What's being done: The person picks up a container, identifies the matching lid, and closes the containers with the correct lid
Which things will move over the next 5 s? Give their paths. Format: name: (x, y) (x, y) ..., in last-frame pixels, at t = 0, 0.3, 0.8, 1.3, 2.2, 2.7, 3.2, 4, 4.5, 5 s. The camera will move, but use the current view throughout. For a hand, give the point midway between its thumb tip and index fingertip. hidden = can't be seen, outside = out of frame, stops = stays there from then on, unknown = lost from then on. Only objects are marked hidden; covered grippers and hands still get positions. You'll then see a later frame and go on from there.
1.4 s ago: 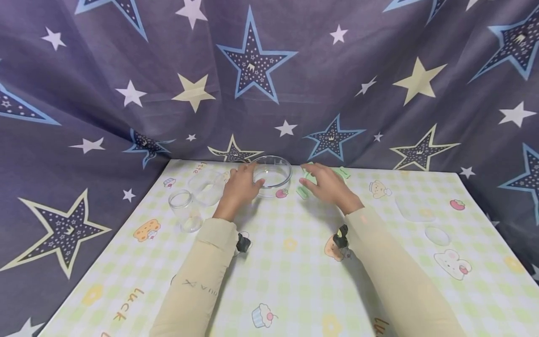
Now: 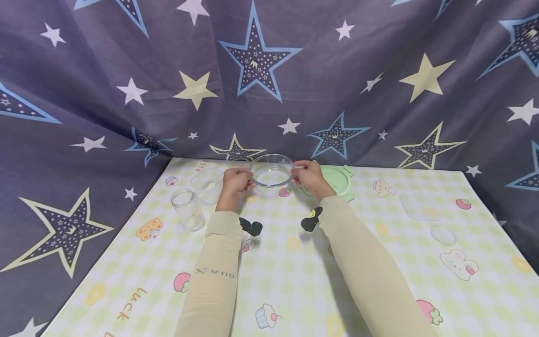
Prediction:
round glass container: (272, 174) (272, 174) (272, 174) (274, 177) (275, 182) (277, 185) (280, 190) (287, 198) (295, 201) (303, 206)
left hand: (245, 173) (245, 173) (245, 172) (246, 174) (247, 180) (249, 183) (251, 187) (259, 193) (265, 196) (273, 201)
right hand: (285, 168) (285, 167) (286, 169) (287, 173) (288, 181) (291, 185) (294, 190) (303, 198) (310, 203) (320, 207)

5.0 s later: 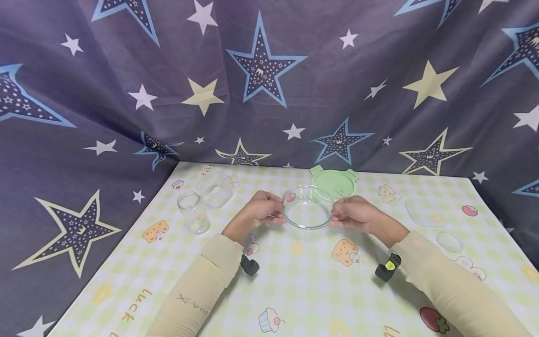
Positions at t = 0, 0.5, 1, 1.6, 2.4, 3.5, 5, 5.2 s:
round glass container: (307, 210) (315, 213) (322, 215) (329, 217) stops
left hand: (278, 204) (286, 207) (292, 209) (298, 209) (298, 208) (299, 183) (304, 173) (305, 173)
right hand: (324, 211) (333, 213) (339, 214) (347, 217) (352, 211) (350, 186) stops

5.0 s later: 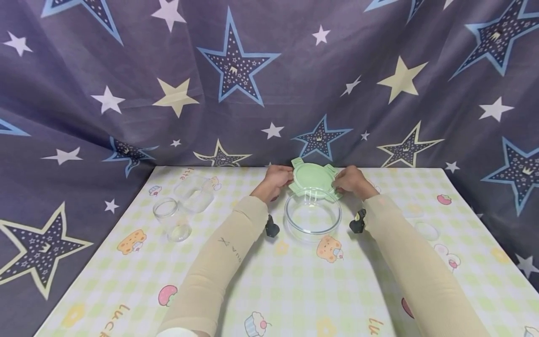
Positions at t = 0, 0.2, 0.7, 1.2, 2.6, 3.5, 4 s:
green lid with locking tabs: (314, 180) (315, 180) (313, 178) (313, 170) (319, 156) (308, 162) (304, 164)
left hand: (286, 172) (287, 172) (288, 174) (286, 167) (283, 156) (276, 158) (273, 158)
right hand: (328, 183) (328, 183) (326, 182) (327, 168) (336, 156) (328, 163) (326, 166)

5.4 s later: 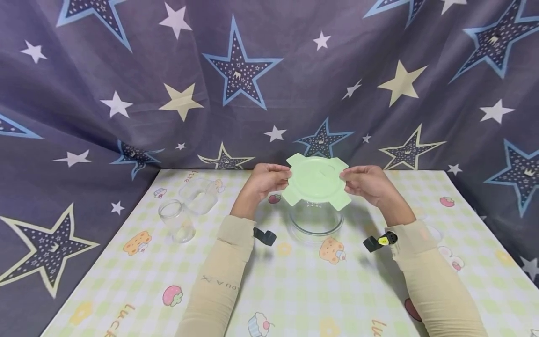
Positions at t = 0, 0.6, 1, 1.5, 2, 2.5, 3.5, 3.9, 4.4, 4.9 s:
green lid with locking tabs: (317, 180) (315, 190) (316, 199) (315, 206) (315, 209) stops
left hand: (285, 173) (284, 183) (286, 192) (285, 199) (284, 202) (284, 204) (286, 203) (299, 208) (303, 225) unknown
right hand: (333, 176) (332, 185) (333, 194) (332, 201) (331, 205) (331, 207) (334, 201) (329, 195) stops

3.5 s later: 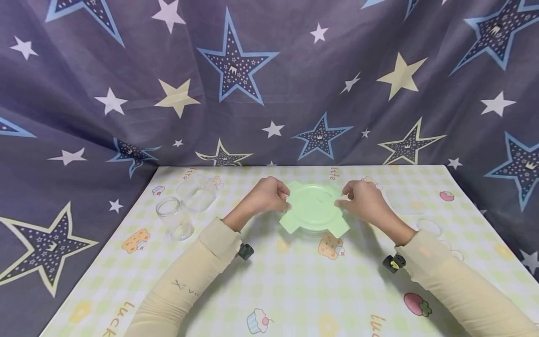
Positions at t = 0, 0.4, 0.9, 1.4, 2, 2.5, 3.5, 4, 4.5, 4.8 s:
left hand: (284, 200) (297, 205) (301, 222) unknown
right hand: (333, 197) (327, 192) stops

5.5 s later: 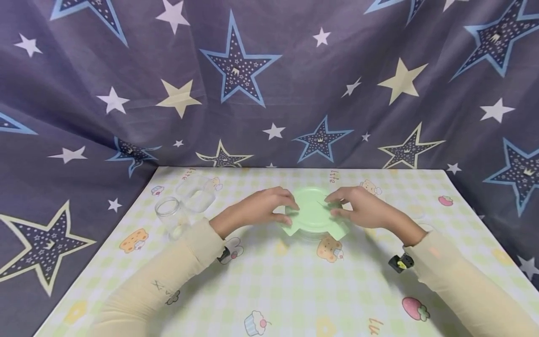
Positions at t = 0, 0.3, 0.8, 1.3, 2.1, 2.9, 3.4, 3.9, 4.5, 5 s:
left hand: (288, 217) (284, 227) (287, 229) stops
right hand: (321, 208) (323, 227) (325, 234) (325, 234) (323, 232) stops

